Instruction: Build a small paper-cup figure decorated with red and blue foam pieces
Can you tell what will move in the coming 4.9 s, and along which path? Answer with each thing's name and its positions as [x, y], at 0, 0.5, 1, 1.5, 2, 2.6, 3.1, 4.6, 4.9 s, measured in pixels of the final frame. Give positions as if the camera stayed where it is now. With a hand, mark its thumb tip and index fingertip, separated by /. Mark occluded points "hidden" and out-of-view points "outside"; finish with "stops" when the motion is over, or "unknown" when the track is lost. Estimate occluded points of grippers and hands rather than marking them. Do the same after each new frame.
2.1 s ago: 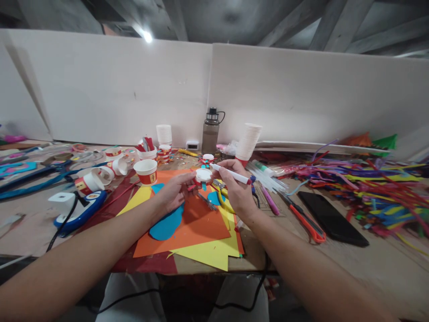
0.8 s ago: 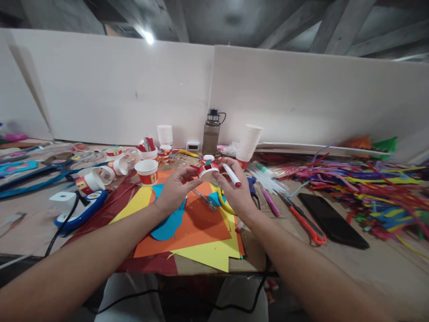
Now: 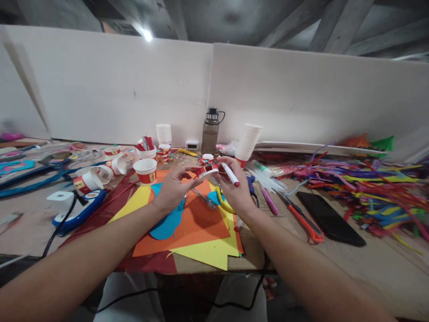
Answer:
paper-cup figure with blue pieces: [207, 171] [193, 170] [190, 179] [189, 182] [190, 180] [196, 184] [200, 183] stops
white marker with red end: [230, 174] [223, 178] [221, 179] [220, 179] [220, 179] [217, 179] [221, 178] stops
left hand: [202, 179]/[200, 170] [189, 165]/[191, 158] [191, 170]/[196, 168] [191, 173]/[198, 171] [193, 170]/[196, 168] [197, 174]/[194, 171] [199, 172]/[196, 175] [201, 174]/[196, 180] [200, 174]/[197, 179]
right hand: [213, 172]/[218, 161] [204, 182]/[211, 166] [205, 182]/[209, 168] [206, 182]/[209, 169] [207, 179]/[209, 169] [201, 180]/[208, 175] [205, 182]/[210, 176] [207, 180]/[213, 173] [208, 180]/[213, 174]

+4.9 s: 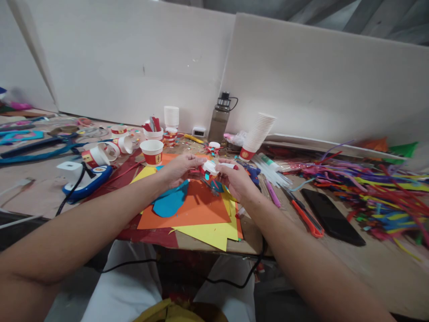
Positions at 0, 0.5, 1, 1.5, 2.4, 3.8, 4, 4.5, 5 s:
paper-cup figure with blue pieces: [210, 169] [212, 166] [212, 160] [210, 158] [211, 159] [217, 163] [217, 163] [212, 169] [200, 150]
white marker with red end: [229, 165] [234, 161] [245, 161] [248, 162] [235, 165] [238, 162] [238, 162] [232, 164] [242, 158]
left hand: [208, 159]/[204, 164] [210, 161]/[207, 166] [209, 162]/[209, 159] [207, 161]/[205, 157] [209, 160]/[205, 157] [206, 164]/[210, 159] [200, 155]/[209, 159] [208, 158]/[210, 165] [191, 142]/[193, 144]
right hand: [215, 166]/[220, 161] [219, 160]/[227, 154] [231, 152]/[232, 151] [239, 150]/[235, 149] [216, 162]/[225, 151] [223, 158]/[230, 146] [223, 159]/[230, 145] [218, 164]/[220, 149] [228, 157]/[227, 150]

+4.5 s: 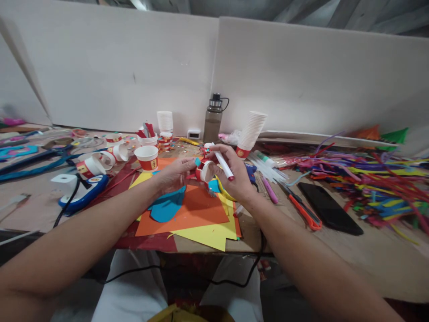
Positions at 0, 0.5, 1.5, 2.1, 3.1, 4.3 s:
paper-cup figure with blue pieces: [206, 171] [193, 152] [194, 152] [189, 145] stops
white marker with red end: [224, 165] [234, 157] [211, 182] stops
blue hot glue gun: [250, 172] [250, 168] [250, 165] [257, 143] [233, 150] [233, 151]
left hand: [201, 160]/[204, 167] [183, 146]/[186, 148] [185, 147]/[190, 142] [183, 144]/[184, 133] stops
right hand: [212, 165]/[211, 151] [222, 157]/[220, 150] [245, 168]/[251, 171] [249, 157]/[250, 150] [228, 167]/[228, 150] [228, 168]/[228, 150]

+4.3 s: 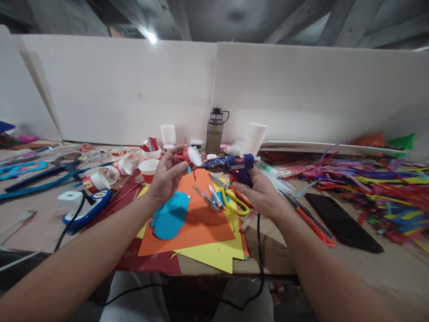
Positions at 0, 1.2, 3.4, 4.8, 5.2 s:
paper-cup figure with blue pieces: [192, 157] [192, 157] [197, 164] [210, 177] [218, 173]
blue hot glue gun: [235, 165] [235, 166] hidden [260, 181] [260, 181]
left hand: [187, 161]/[186, 147] [187, 162]/[184, 147] [189, 164]/[190, 155] [200, 173]/[205, 164] [198, 168]/[200, 166]

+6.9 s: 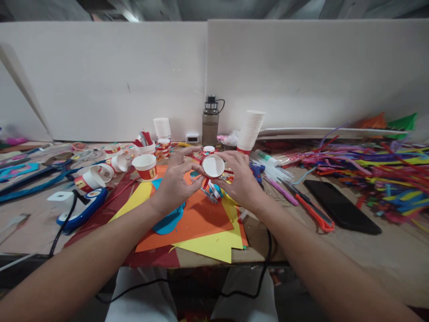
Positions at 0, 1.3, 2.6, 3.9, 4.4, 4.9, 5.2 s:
left hand: [202, 176]/[204, 174] [205, 176]/[205, 170] [210, 179]/[207, 160] [209, 178]/[206, 164] [210, 177]/[210, 165] [207, 178]/[205, 167] [208, 179]/[207, 162]

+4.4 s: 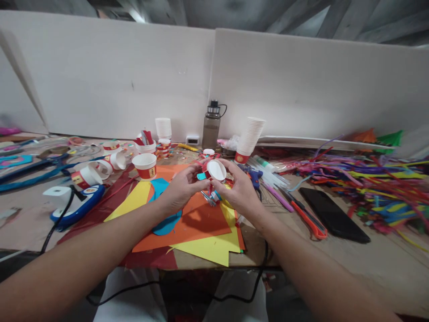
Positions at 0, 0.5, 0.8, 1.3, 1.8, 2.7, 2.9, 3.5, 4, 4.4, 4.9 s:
left hand: [212, 180]/[212, 167] [209, 181]/[207, 169] [209, 181]/[208, 165] [210, 181]/[209, 170] [209, 181]/[209, 168] [206, 179]/[206, 163] [206, 180]/[205, 165] [209, 180]/[206, 169] [209, 181]/[206, 168] [209, 180]/[207, 164] [208, 183]/[208, 158]

